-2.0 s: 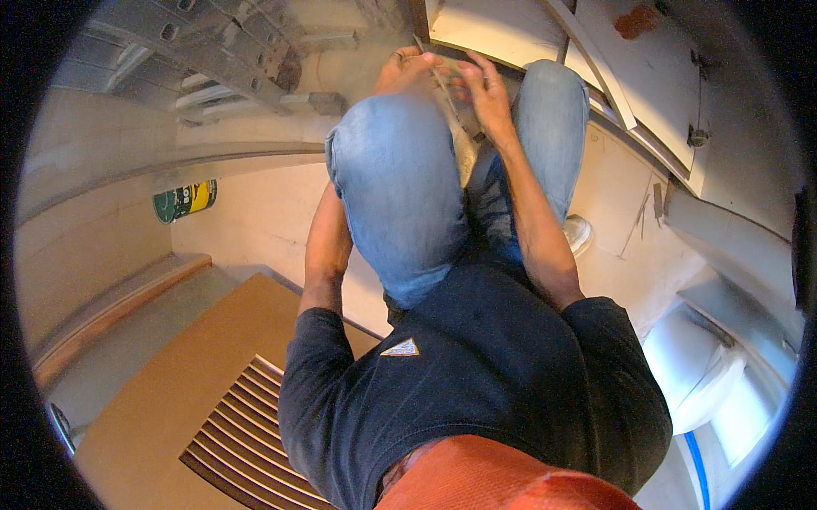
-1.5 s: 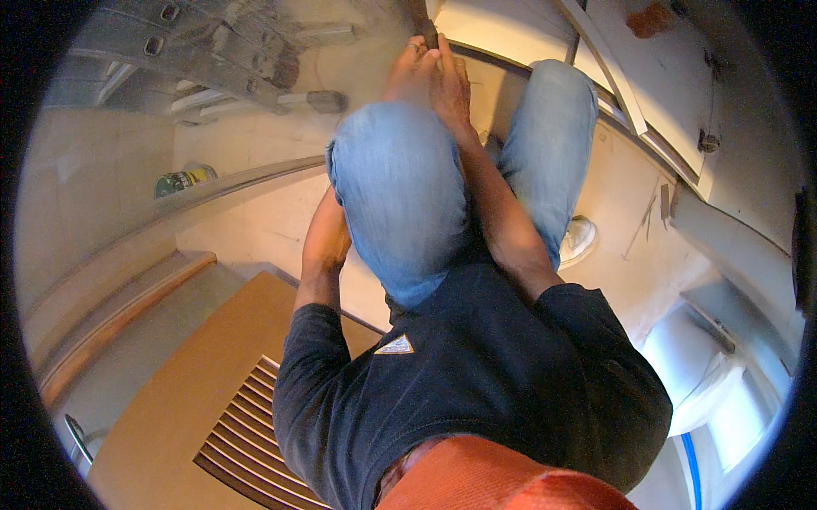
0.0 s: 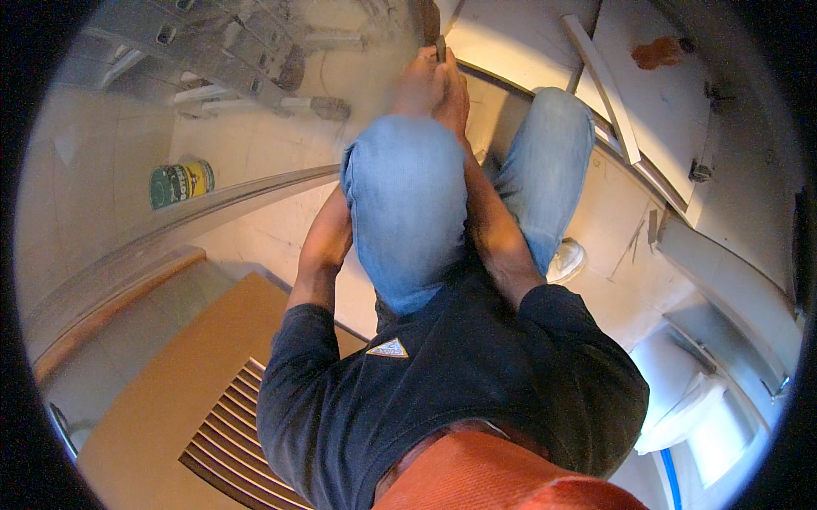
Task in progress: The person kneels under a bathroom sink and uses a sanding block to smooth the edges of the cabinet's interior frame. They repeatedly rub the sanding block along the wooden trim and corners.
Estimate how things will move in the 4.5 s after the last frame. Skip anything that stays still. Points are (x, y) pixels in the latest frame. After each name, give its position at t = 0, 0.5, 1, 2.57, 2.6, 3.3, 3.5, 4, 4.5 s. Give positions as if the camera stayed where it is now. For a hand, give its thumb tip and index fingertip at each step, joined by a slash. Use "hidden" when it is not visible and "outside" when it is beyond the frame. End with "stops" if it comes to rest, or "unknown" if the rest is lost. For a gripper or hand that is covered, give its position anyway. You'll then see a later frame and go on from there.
right hand: (432, 72)/(449, 50) (440, 64)/(447, 48) (444, 61)/(445, 47) (431, 68)/(448, 47) (431, 67)/(447, 46) (430, 64)/(451, 41) (429, 72)/(451, 44) (426, 59)/(446, 42) (435, 56)/(445, 39)

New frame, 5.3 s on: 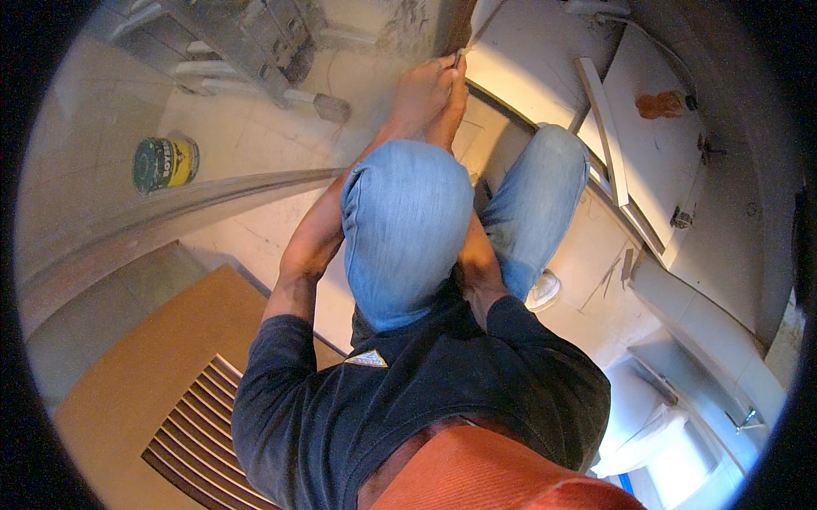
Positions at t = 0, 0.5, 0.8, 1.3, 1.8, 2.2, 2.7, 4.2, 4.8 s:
right hand: (447, 70)/(449, 60) (445, 82)/(468, 58) (439, 73)/(463, 52) (457, 74)/(461, 65) (458, 66)/(458, 55) (465, 66)/(450, 56) (460, 61)/(453, 50) (440, 66)/(469, 46) (437, 72)/(470, 47)

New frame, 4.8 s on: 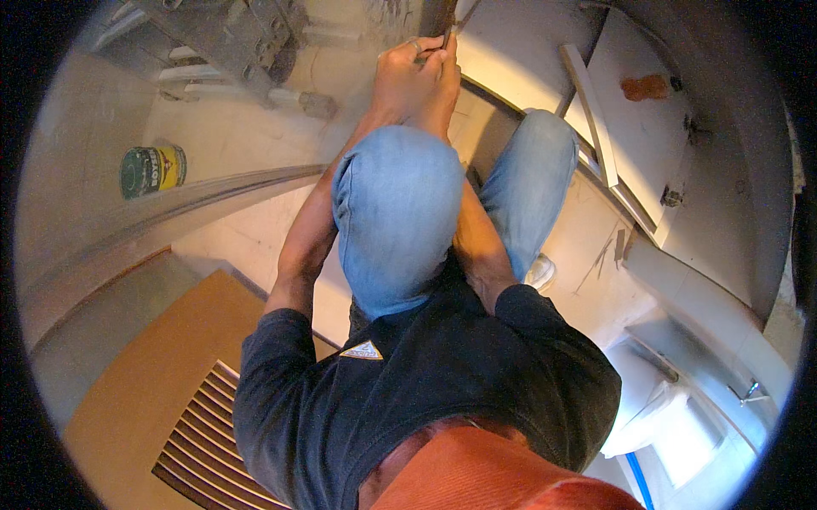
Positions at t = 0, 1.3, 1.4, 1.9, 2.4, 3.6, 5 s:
small flat sanding block: (447, 37) (452, 30) (454, 28) (450, 30) (451, 27) (452, 20) (481, 67)
left hand: (447, 53)/(440, 39) (446, 42)/(443, 32) (448, 41)/(445, 31) (448, 45)/(442, 33) (445, 41)/(441, 28) (453, 39)/(444, 25) (453, 20)/outside
right hand: (422, 63)/(454, 37) (433, 49)/(457, 29) (439, 47)/(458, 28) (422, 54)/(461, 28) (423, 51)/(460, 27) (425, 48)/(460, 21) (457, 78)/(483, 57)

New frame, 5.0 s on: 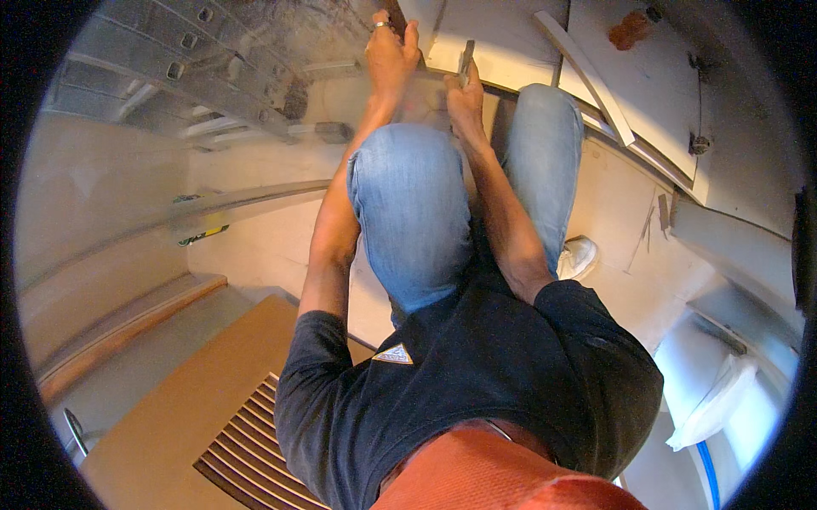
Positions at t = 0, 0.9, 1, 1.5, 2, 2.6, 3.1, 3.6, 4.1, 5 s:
small flat sanding block: (466, 61) (414, 51) (413, 51) (417, 50) (413, 44) (418, 40) (415, 38) (416, 35) (416, 19) (419, 42)
left hand: (418, 25)/(389, 14) (415, 59)/(399, 37) (413, 58)/(399, 38) (412, 51)/(402, 37) (413, 45)/(400, 31) (414, 44)/(403, 34) (413, 48)/(400, 35) (413, 41)/(401, 31) (412, 31)/(402, 28) (419, 48)/(400, 26)
right hand: (446, 78)/(465, 51) (410, 75)/(422, 49) (408, 76)/(420, 49) (410, 69)/(421, 45) (410, 66)/(421, 42) (410, 59)/(423, 40) (409, 62)/(422, 38) (410, 57)/(423, 32) (412, 34)/(428, 10) (413, 62)/(425, 38)

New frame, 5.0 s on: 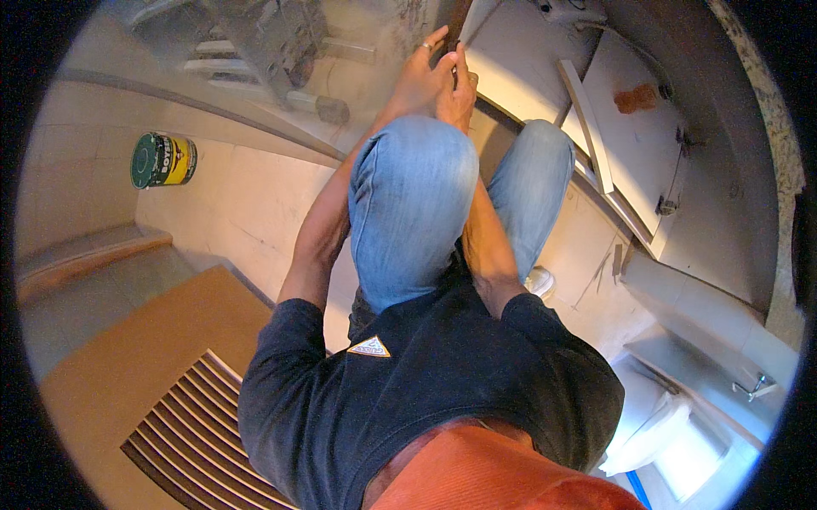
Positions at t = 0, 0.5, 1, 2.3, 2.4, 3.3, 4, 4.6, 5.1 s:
small flat sanding block: (456, 51) (458, 45) (452, 34) (453, 79) (455, 73) (456, 43) (457, 42) (460, 35) (460, 32)
left hand: (455, 56)/(444, 30) (456, 50)/(446, 31) (449, 43)/(440, 33) (457, 35)/(442, 20) (452, 42)/(440, 24) (454, 49)/(444, 31) (455, 49)/(445, 30) (463, 40)/(448, 24) (462, 37)/(450, 27)
right hand: (444, 66)/(460, 49) (446, 61)/(461, 46) (442, 54)/(463, 35) (444, 91)/(462, 76) (448, 85)/(465, 69) (442, 66)/(460, 44) (444, 68)/(462, 44) (446, 57)/(465, 36) (448, 56)/(466, 34)

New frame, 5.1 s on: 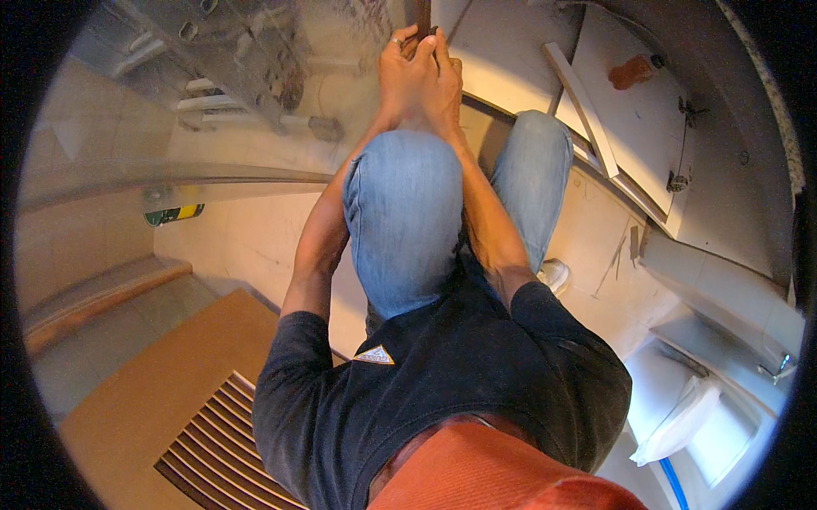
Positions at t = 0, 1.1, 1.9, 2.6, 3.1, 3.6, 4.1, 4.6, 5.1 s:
small flat sanding block: (433, 33) (431, 31) (432, 28) (482, 80) (474, 82) (438, 103) (435, 111) (445, 112) (442, 115)
left hand: (433, 39)/(421, 30) (427, 38)/(414, 27) (426, 34)/(417, 27) (434, 36)/(414, 20) (427, 39)/(414, 24) (426, 97)/(432, 82) (416, 98)/(421, 93) (432, 55)/(415, 38) (429, 43)/(416, 33)
right hand: (425, 60)/(440, 34) (420, 58)/(437, 32) (422, 55)/(437, 30) (472, 74)/(484, 63) (467, 82)/(474, 72) (444, 112)/(431, 120) (441, 119)/(429, 125) (444, 119)/(432, 126) (445, 125)/(433, 137)

